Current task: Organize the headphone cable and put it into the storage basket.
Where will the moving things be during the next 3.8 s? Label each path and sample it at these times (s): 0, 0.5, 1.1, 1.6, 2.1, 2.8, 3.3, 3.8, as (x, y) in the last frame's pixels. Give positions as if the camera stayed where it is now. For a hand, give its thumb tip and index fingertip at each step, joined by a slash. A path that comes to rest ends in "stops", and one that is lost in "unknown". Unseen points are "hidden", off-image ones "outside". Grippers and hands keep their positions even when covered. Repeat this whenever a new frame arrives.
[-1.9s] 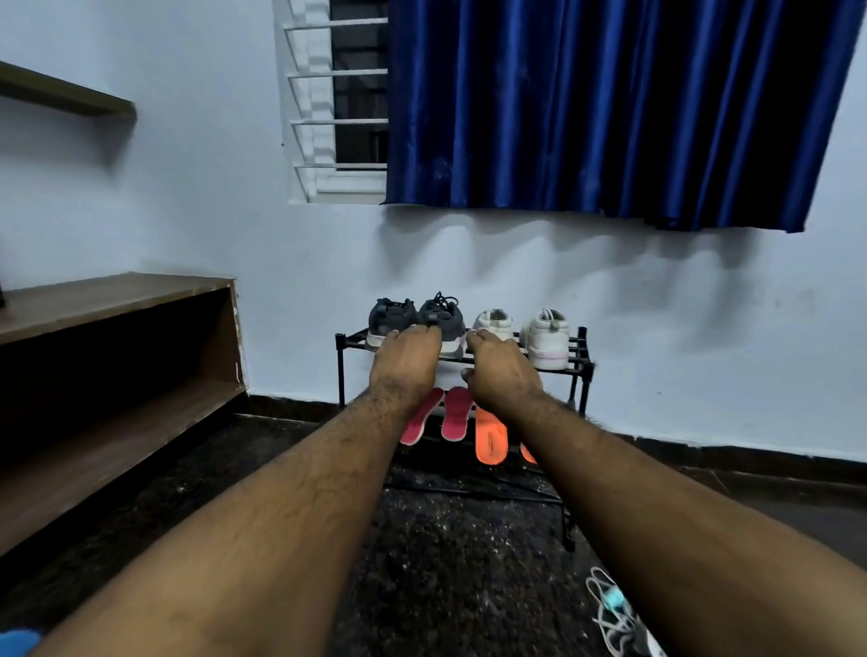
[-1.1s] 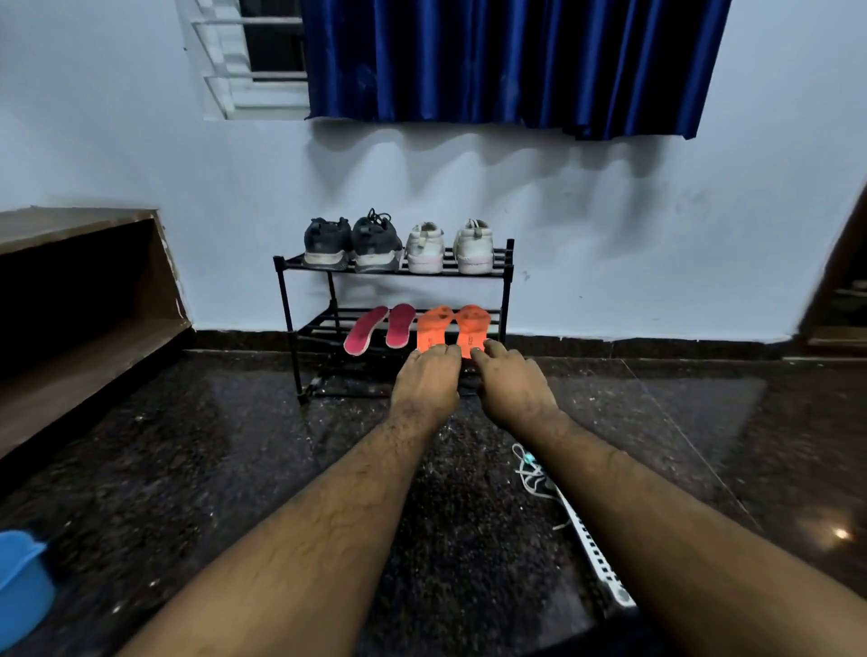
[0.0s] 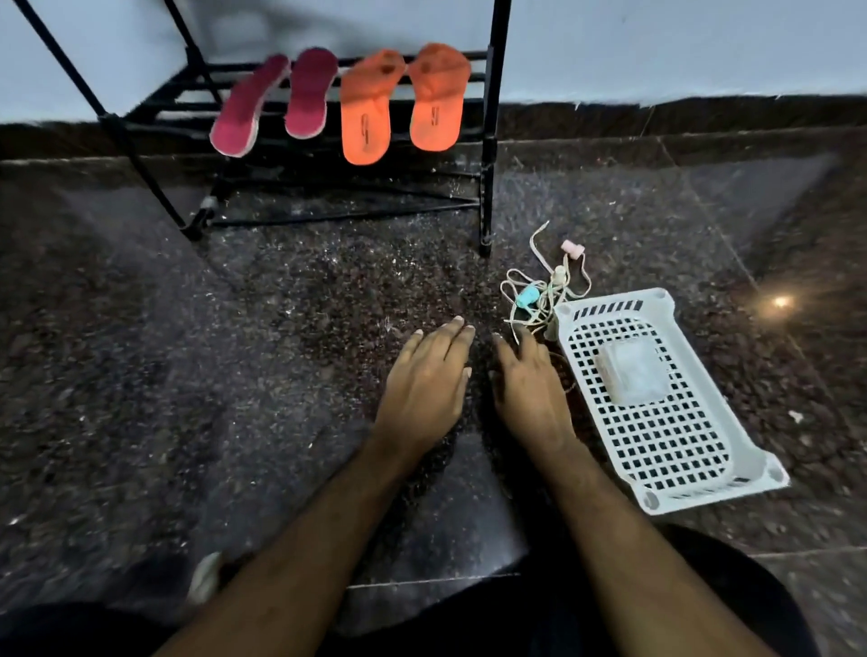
small turquoise bottle: (527, 295) (527, 295) (457, 341) (461, 360) (486, 335) (711, 301) (670, 318) hidden
translucent white packet: (633, 370) (633, 370) (633, 370) (633, 370) (633, 370) (643, 362) (638, 350) (629, 342)
long white flat cord: (523, 306) (523, 306) (455, 347) (459, 377) (482, 369) stops
left hand: (464, 369)/(467, 328) (476, 364)/(476, 330) (446, 367)/(458, 360) (444, 375)/(462, 377) (484, 340)/(481, 320) (687, 387)/(660, 316) (652, 372)/(639, 301) (615, 296)/(607, 263)
right hand: (500, 374)/(499, 333) (494, 359)/(498, 334) (457, 355)/(463, 368) (472, 370)/(457, 347) (485, 341)/(491, 330) (694, 316)/(714, 293) (662, 328)/(667, 307) (653, 291)/(656, 281)

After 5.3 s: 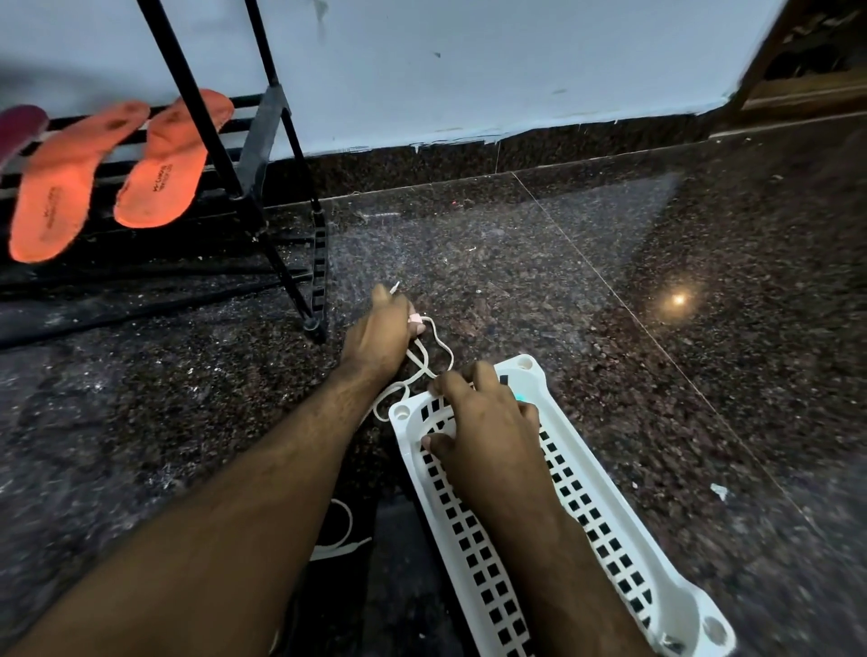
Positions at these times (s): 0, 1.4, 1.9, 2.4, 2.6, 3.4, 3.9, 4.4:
white plastic basket: (555, 522) outside outside (303, 643) stops
small pink bottle: (416, 321) (110, 587) (263, 486) (279, 521) (318, 456) (401, 470) stops
small pale yellow bottle: hidden hidden hidden hidden hidden (179, 583) (340, 489) (384, 489)
translucent white packet: (489, 452) (489, 452) (489, 452) (290, 587) stops
left hand: (417, 315)/(411, 314) (139, 591)/(113, 577) (188, 603)/(162, 548) (225, 604)/(204, 566) (162, 584)/(177, 558) (212, 605)/(141, 563) (268, 629)/(221, 554) outside/(256, 541)
right hand: (422, 431)/(434, 383) (166, 575)/(112, 543) (238, 509)/(243, 477) (250, 546)/(267, 528) (286, 473)/(301, 451) (251, 493)/(269, 474) (306, 518)/(314, 495) (371, 522)/(364, 475)

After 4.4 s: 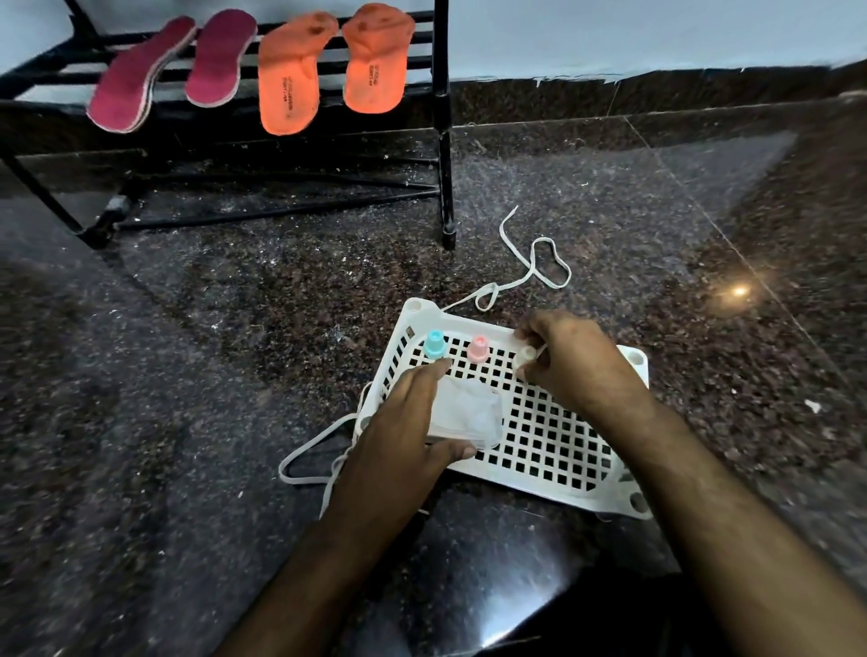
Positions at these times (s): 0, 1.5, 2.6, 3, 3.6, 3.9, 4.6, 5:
white plastic basket: (515, 409) (593, 406) stops
small pale yellow bottle: (526, 358) (591, 356) stops
long white flat cord: (325, 454) (354, 437) (371, 405) (352, 480) outside outside outside outside
left hand: (478, 445)/(453, 362) (422, 398)/(417, 369) (382, 393)/(379, 395) (376, 393)/(381, 398) (339, 597)/(332, 540) (361, 650)/(374, 599) (184, 536)/(216, 530) (234, 530)/(276, 545)
right hand: (520, 375)/(517, 339) (460, 380)/(459, 360) (404, 403)/(407, 371) (385, 424)/(392, 394) (361, 592)/(353, 585) (372, 606)/(351, 612) (375, 557)/(373, 609) (385, 561)/(393, 556)

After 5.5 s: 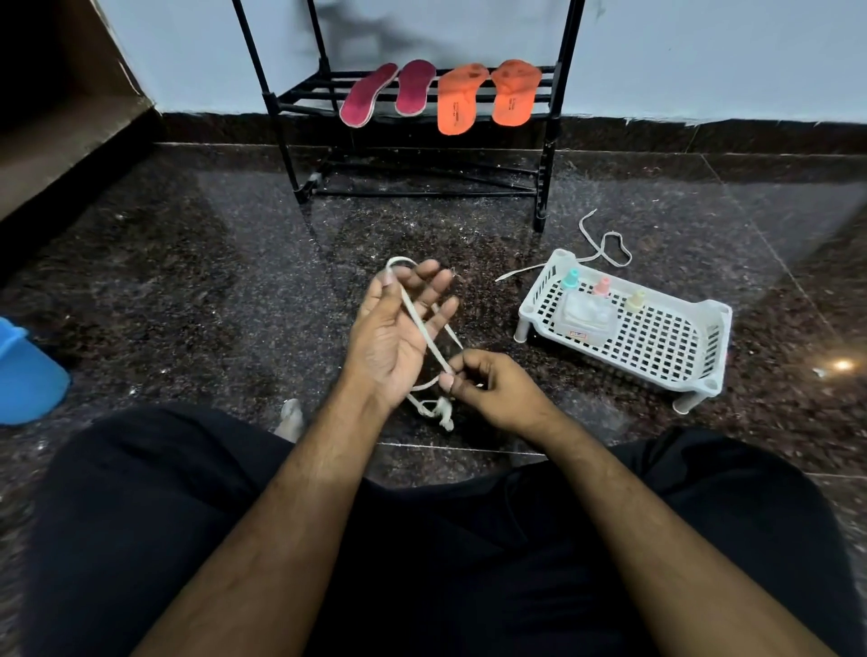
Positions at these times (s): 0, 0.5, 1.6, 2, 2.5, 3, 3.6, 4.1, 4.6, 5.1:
long white flat cord: (433, 352) (472, 385) (439, 316) (459, 318) (473, 337) (458, 324) (446, 336) (460, 335) (463, 339) (463, 348)
left hand: (395, 274)/(410, 276) (485, 332)/(472, 355) (404, 243)/(404, 254) (427, 282)/(411, 274) (490, 289)/(489, 316) (451, 278)/(432, 267) (411, 250)/(414, 249) (475, 269)/(477, 272) (467, 270)/(486, 276) (472, 281)/(480, 307)
right hand: (442, 381)/(445, 385) (477, 325)/(467, 352) (471, 318)/(482, 330) (484, 306)/(482, 308) (492, 297)/(488, 290) (485, 303)/(484, 312) (495, 299)/(491, 306) (478, 307)/(473, 310) (479, 314)/(473, 321) (484, 284)/(482, 308)

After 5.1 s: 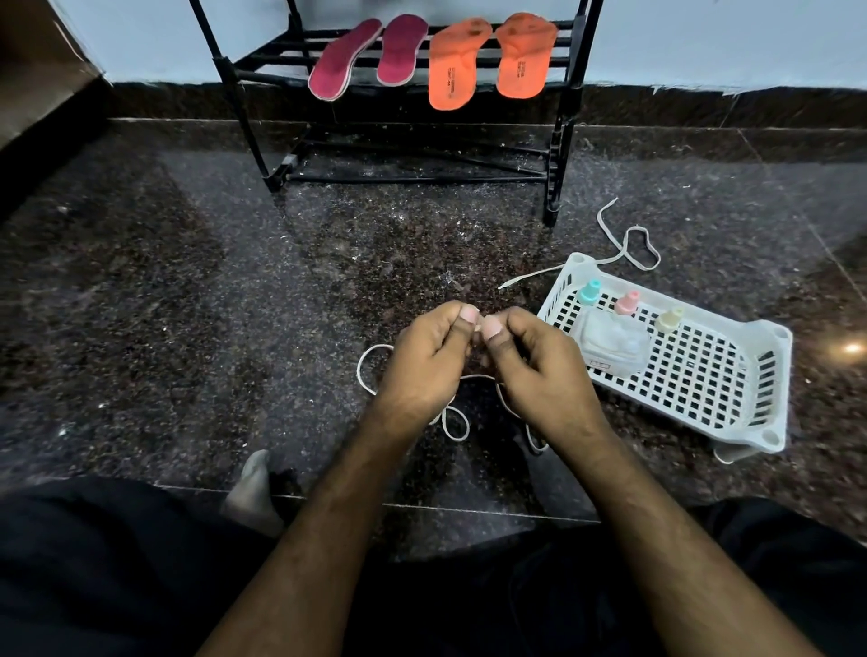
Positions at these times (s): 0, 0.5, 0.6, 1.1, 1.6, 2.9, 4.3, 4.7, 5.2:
long white flat cord: (457, 400) (439, 365) (436, 362) (483, 367) (475, 359) (435, 355) (508, 384) (446, 345) (444, 380)
left hand: (470, 310)/(480, 343) (401, 280)/(425, 311) (388, 276)/(414, 301) (449, 287)/(457, 337) (438, 297)/(415, 351) (403, 270)/(427, 287) (494, 335)/(488, 374) (415, 263)/(412, 254) (438, 288)/(454, 283)
right hand: (485, 319)/(481, 346) (440, 360)/(429, 365) (452, 357)/(448, 388) (530, 287)/(523, 330) (541, 282)/(523, 319) (453, 369)/(462, 391) (536, 292)/(514, 329) (467, 345)/(449, 379) (457, 359)/(457, 365)

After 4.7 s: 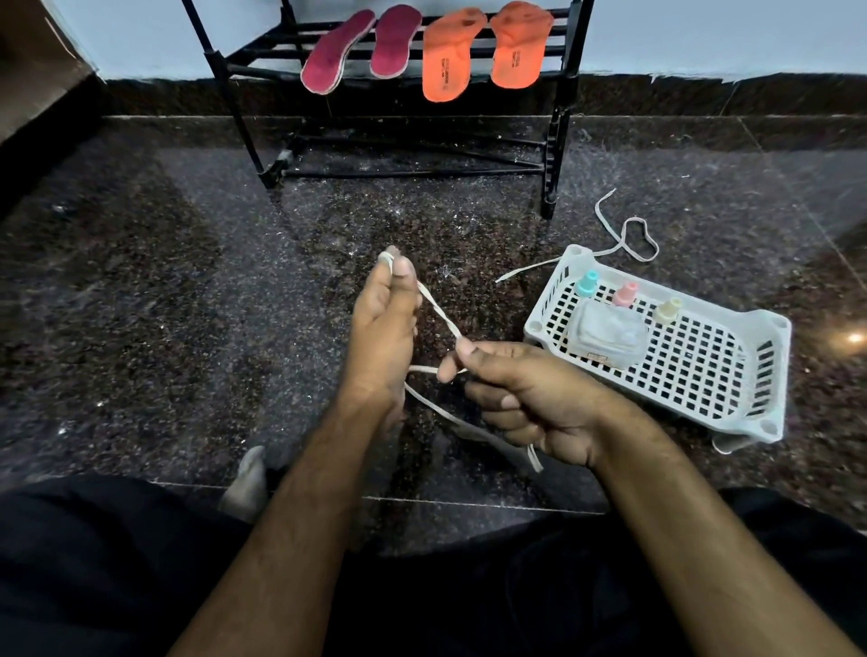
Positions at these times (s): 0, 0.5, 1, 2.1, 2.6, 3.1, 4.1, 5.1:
long white flat cord: (440, 339) (440, 374) (478, 375) hidden hidden hidden hidden hidden
left hand: (407, 256)/(406, 248) (432, 281)/(448, 276) (477, 299)/(499, 309) unknown
right hand: (461, 339)/(443, 372) (452, 353)/(453, 359) (491, 296)/(459, 331) unknown

